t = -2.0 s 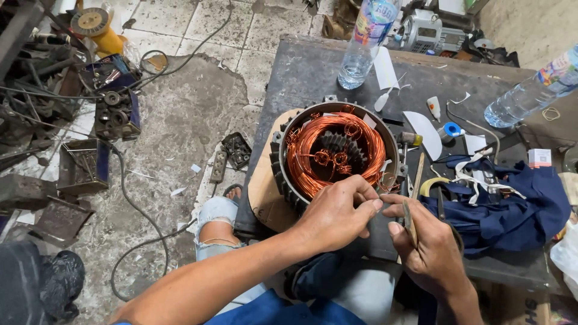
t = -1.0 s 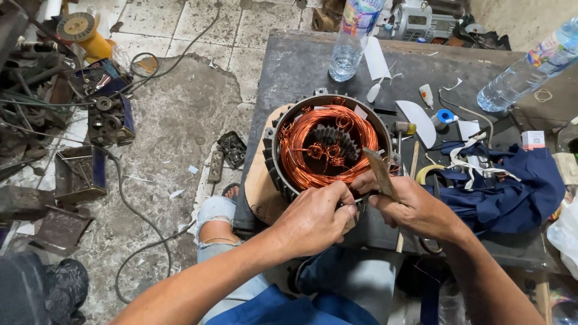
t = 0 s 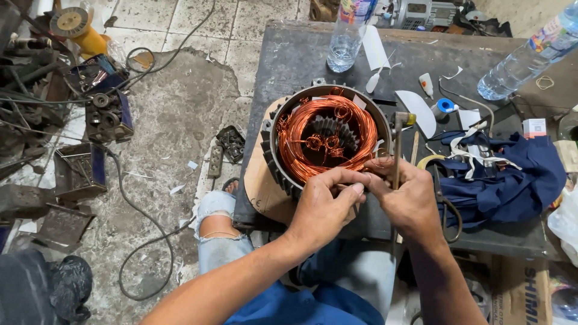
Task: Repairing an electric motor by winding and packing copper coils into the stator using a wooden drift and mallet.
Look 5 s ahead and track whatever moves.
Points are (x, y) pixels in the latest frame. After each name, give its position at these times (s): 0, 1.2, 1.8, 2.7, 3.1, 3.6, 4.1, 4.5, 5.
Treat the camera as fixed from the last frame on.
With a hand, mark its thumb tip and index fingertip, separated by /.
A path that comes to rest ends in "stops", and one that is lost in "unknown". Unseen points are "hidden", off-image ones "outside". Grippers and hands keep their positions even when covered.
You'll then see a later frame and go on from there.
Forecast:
flat wooden drift stick: (396, 172) (518, 185) (497, 145) (459, 175) (476, 217) (447, 205) (451, 224) (429, 213) (424, 233)
motor stator with copper coils: (327, 143) (327, 147) (334, 146) (333, 141) (333, 141) (332, 143) (332, 145) (335, 147) (338, 147)
left hand: (362, 189)/(371, 179) (377, 165)/(374, 164) (339, 219)/(334, 176) (353, 183)/(334, 177) (353, 183)/(330, 179) (316, 98)/(309, 84) (337, 86)/(318, 84) (333, 83)/(320, 92) (329, 81)/(318, 100)
right hand: (365, 176)/(368, 164) (562, 155)/(560, 196) (454, 128)/(483, 142) (457, 166)/(435, 192) (462, 213)/(449, 236) (458, 189)/(436, 212) (447, 219)/(434, 238) (451, 207)/(430, 232) (442, 239)/(422, 256)

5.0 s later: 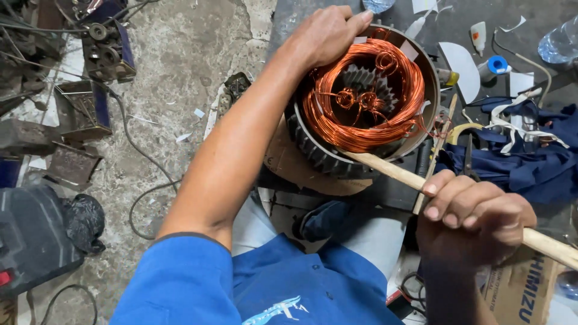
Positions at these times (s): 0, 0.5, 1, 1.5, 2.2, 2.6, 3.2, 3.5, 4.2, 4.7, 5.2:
flat wooden drift stick: (470, 208) (458, 230) (433, 115) (443, 216) (404, 240) (463, 187) (383, 222) (385, 218) (464, 174) (462, 160) (404, 234)
left hand: (367, 11)/(349, 37) (368, 10)/(343, 38) (364, 13)/(351, 34) (371, 12)/(357, 32) (367, 18)/(344, 49) (371, 12)/(356, 36) (367, 15)/(352, 42) (367, 18)/(352, 40) (370, 14)/(356, 36) (368, 16)/(355, 33) (366, 17)/(346, 46)
right hand: (495, 217)/(460, 231) (472, 247)/(448, 255) (451, 56)/(423, 104) (454, 232)/(416, 228) (402, 279)/(390, 279) (468, 183)/(440, 199) (380, 251)/(371, 259) (402, 253)/(383, 257) (466, 157)/(436, 189) (475, 137)/(451, 171) (424, 284)/(410, 287)

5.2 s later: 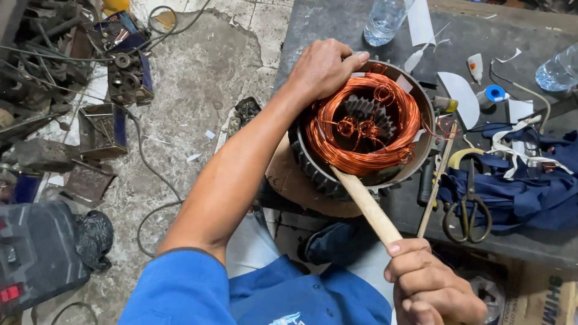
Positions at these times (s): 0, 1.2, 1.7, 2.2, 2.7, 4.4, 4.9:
flat wooden drift stick: (402, 253) (392, 223) (365, 229) (420, 201) (438, 190) (509, 78) hidden
left hand: (366, 54)/(349, 79) (368, 51)/(358, 67) (365, 55)/(358, 64) (367, 57)/(358, 66) (367, 56)/(354, 74) (360, 55)/(353, 66) (352, 51)/(347, 66)
right hand: (420, 301)/(409, 306) (401, 242)/(379, 234) (348, 264)/(356, 270) (436, 204)/(405, 215) (440, 169)/(415, 200) (495, 51)/(506, 50) unknown

